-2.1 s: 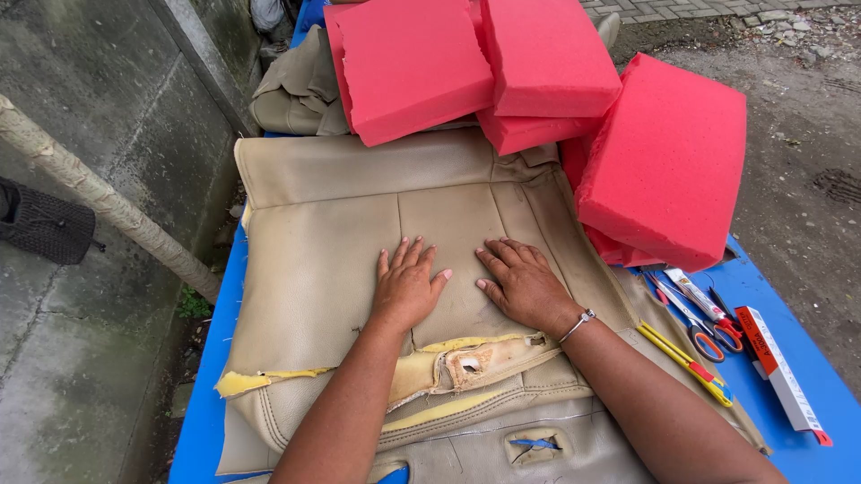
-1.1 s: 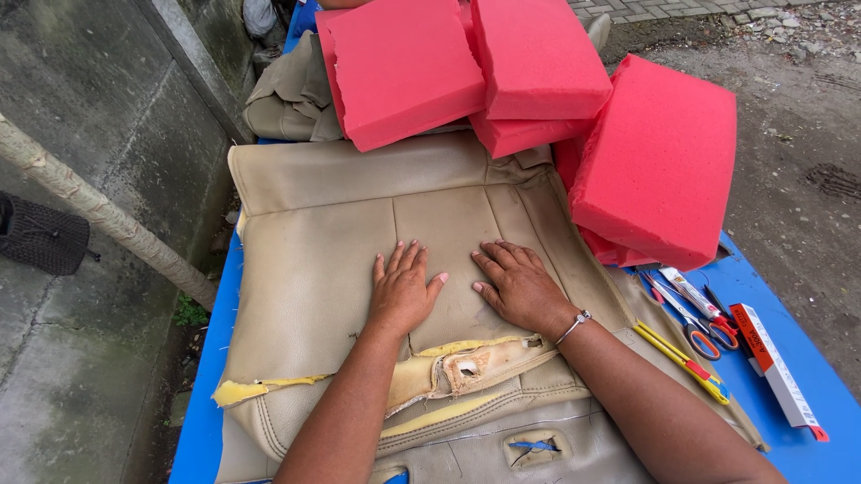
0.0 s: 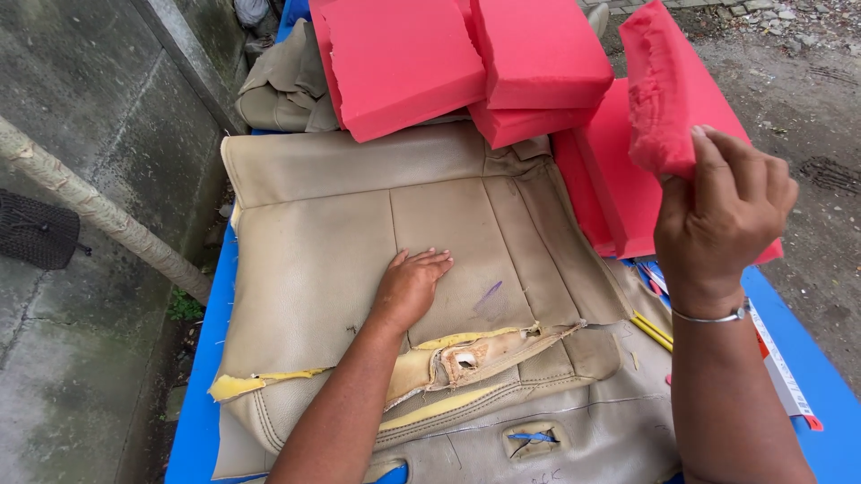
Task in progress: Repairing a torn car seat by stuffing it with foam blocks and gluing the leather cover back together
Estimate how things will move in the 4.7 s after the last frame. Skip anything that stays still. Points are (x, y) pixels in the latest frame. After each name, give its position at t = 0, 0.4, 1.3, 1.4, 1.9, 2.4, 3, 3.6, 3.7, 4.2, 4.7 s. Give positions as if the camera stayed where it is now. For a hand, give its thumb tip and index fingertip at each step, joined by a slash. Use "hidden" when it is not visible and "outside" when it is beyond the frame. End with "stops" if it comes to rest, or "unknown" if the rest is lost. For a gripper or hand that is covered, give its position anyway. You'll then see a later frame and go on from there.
red foam block: (679, 108) (411, 247) (531, 245) (584, 282) (534, 345) (620, 402) (581, 324) (532, 276) (532, 274) (525, 219) (545, 245)
left hand: (432, 276)/(454, 263) (452, 245)/(441, 257) (459, 333)/(462, 325) (465, 314)/(464, 315) (457, 357)/(461, 314) (444, 257)/(439, 266) (422, 150)/(425, 146) (374, 130)/(388, 114) (380, 135)/(395, 118) (413, 177)/(426, 162) (460, 284)/(462, 272)
right hand: (677, 155)/(691, 131) (462, 408)/(449, 391) (612, 298)/(611, 254) (709, 344)/(690, 281) outside/(596, 352) outside/(760, 433) (596, 417)/(578, 356) (506, 348)/(502, 318) (507, 332)/(503, 306) (508, 272)/(505, 257) (489, 414)/(471, 347)

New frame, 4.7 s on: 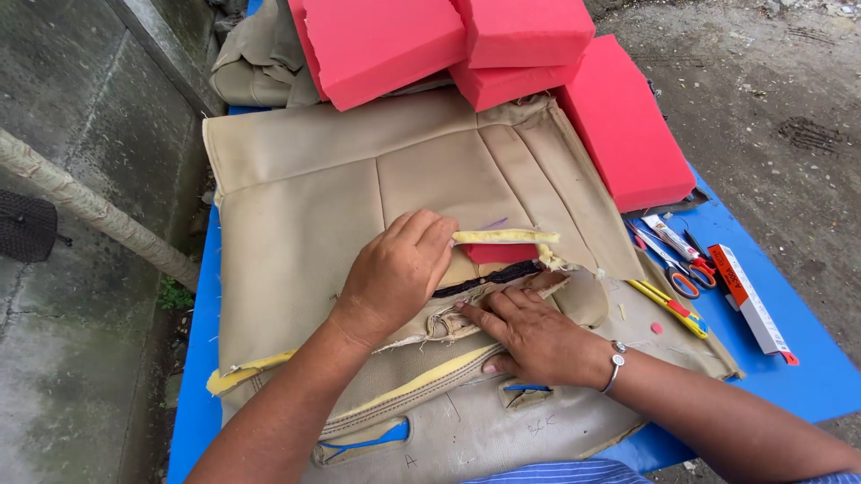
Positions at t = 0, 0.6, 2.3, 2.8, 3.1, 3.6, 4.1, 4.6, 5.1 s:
beige leather seat cover: (404, 222) (411, 241) (379, 203) (370, 155) (373, 144) (387, 147) (415, 200) (409, 228) (380, 190)
red foam block: (525, 30) (525, 30) (629, 342) (407, 242) (405, 214) (408, 208) (403, 256) stops
red foam block: (383, 46) (383, 46) (383, 46) (383, 46) (383, 46) (383, 46) (383, 46) (375, 0) outside
left hand: (449, 241)/(450, 228) (435, 338)/(438, 297) (335, 121)/(349, 104) (340, 85)/(348, 66) (332, 95)/(338, 75) (330, 134)/(356, 100) (379, 230)/(395, 217) (404, 305)/(415, 298) (352, 220)/(374, 203)
right hand: (483, 368)/(463, 306) (612, 266)/(591, 243) (812, 278)/(796, 259) (449, 282)/(424, 253) (435, 262)/(407, 228) (420, 251)/(398, 225) (460, 277)/(471, 182) (431, 91)/(416, 5) outside

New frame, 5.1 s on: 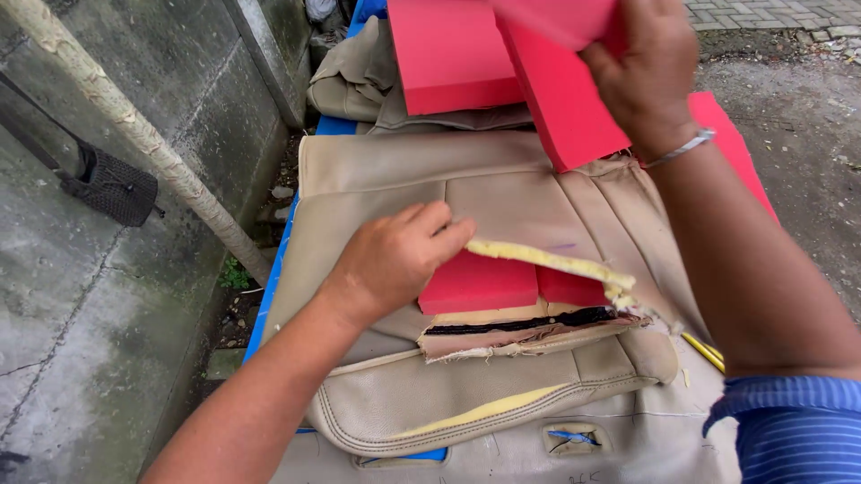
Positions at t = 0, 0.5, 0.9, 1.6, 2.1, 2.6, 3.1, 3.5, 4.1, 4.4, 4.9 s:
beige leather seat cover: (464, 222) (462, 171) (489, 181) (496, 182) (498, 223) (496, 232) (483, 249) (486, 237) (463, 125) (498, 119) (495, 110)
red foam block: (558, 16) (611, 412) (371, 338) (365, 264) (354, 300) (411, 288) stops
red foam block: (565, 101) (565, 101) (565, 101) (565, 101) (565, 101) (565, 101) (547, 76) (631, 42) (631, 170) (631, 273) (576, 216)
left hand: (432, 245)/(457, 234) (442, 96)/(453, 102) (465, 151)/(483, 139) (456, 182)/(463, 178) (452, 231)/(460, 242) (435, 246)/(469, 241) (468, 315)/(466, 309) (448, 271)/(475, 270) (455, 37)/(463, 33) (457, 47)/(470, 41) (444, 68)/(458, 46)
right hand: (585, 45)/(614, 5) (847, 356)/(804, 334) (430, 377)/(407, 359) (357, 304)/(352, 299) (368, 345)/(360, 294) (531, 436)/(476, 375) (579, 164)/(560, 116) (710, 39)/(712, 55) unknown

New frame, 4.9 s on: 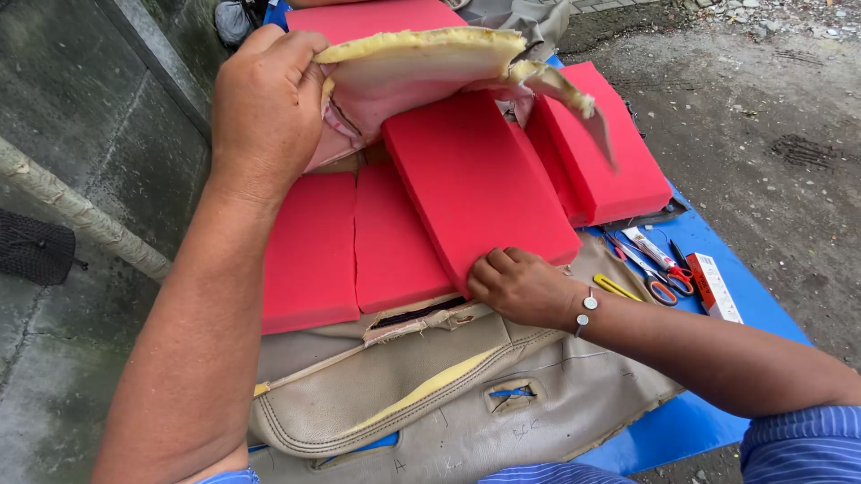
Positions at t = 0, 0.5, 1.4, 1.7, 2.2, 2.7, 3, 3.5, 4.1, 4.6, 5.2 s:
beige leather seat cover: (377, 101) (384, 122) (406, 153) (413, 150) (373, 128) (385, 115) (387, 132) (391, 160) (397, 167) (405, 160) (412, 189)
red foam block: (478, 188) (502, 186) (519, 222) (519, 222) (519, 222) (519, 222) (519, 222) (509, 230) (503, 227) (513, 227) (513, 227)
narrow red foam block: (612, 141) (612, 141) (612, 141) (609, 137) (619, 264) (384, 236) (396, 227) (408, 246) (408, 246) (413, 242) (401, 199)
left hand: (319, 69)/(326, 46) (333, 96)/(346, 79) (346, 150)/(358, 131) (346, 144)/(357, 123) (334, 84)/(329, 88) (345, 88)/(343, 90) (342, 129)/(350, 122) (355, 182)/(371, 167) (384, 188)/(400, 173) (387, 181)/(399, 169) (381, 221)/(402, 211)
right hand: (483, 277)/(479, 273) (465, 255)/(463, 248) (663, 192)/(638, 178) (628, 218)/(616, 172) (775, 272)/(734, 243) (453, 291)/(421, 256) (440, 292)/(415, 257) (496, 280)/(478, 236) (492, 269)/(473, 255) (424, 333)/(404, 279) (641, 177)/(628, 164)

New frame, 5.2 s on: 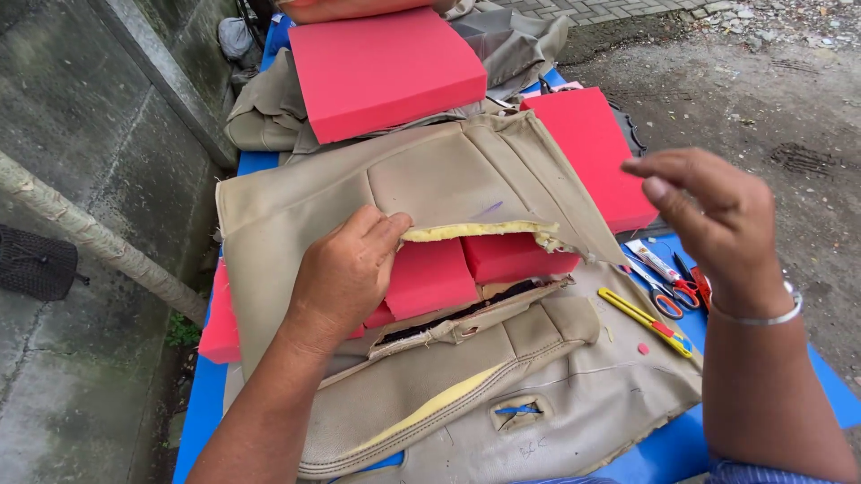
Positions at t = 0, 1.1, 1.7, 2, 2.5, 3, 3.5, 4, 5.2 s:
beige leather seat cover: (410, 208) (376, 138) (403, 132) (410, 147) (399, 192) (398, 253) (400, 260) (404, 245) (396, 249)
red foam block: (592, 151) hidden (341, 255) (322, 264) (332, 293) hidden hidden hidden hidden
left hand: (380, 239)/(401, 230) (327, 91)/(316, 82) (345, 107)/(354, 100) (357, 129)/(357, 125) (361, 189)/(376, 195) (386, 309)/(394, 304) (410, 337)/(410, 324) (451, 321)/(467, 304) (470, 345)/(460, 319)

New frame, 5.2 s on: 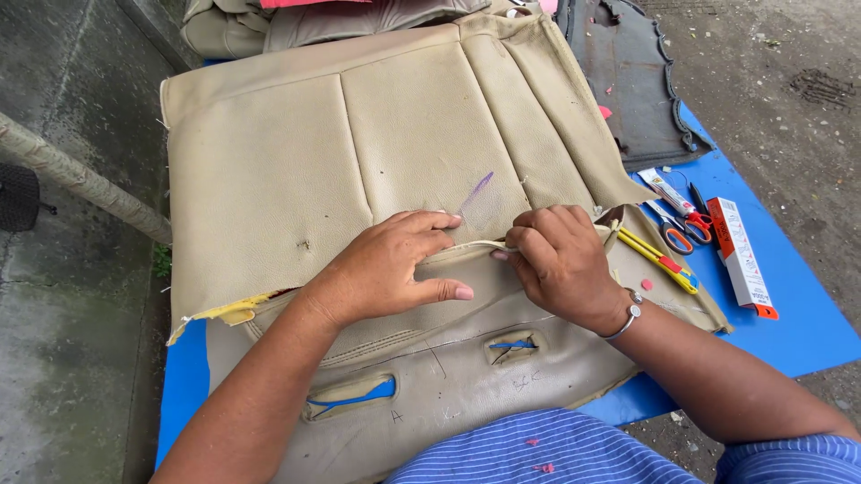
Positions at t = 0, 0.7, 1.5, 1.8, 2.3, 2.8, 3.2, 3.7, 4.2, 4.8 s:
left hand: (465, 282)/(455, 254) (381, 314)/(360, 285) (309, 273)/(297, 271) (308, 272)/(299, 276) (306, 280)/(295, 280) (304, 279)/(290, 276) (307, 276)/(298, 273) (309, 268)/(301, 271) (279, 306)/(261, 301) (395, 308)/(389, 267)
right hand: (498, 254)/(508, 247) (499, 238)/(520, 230) (513, 267)/(531, 247) (575, 283)/(563, 253) (589, 256)/(597, 233) (577, 224)/(589, 208) (623, 220)/(628, 186) (580, 249)/(577, 195) (523, 231)/(529, 224) (519, 223)/(530, 218)

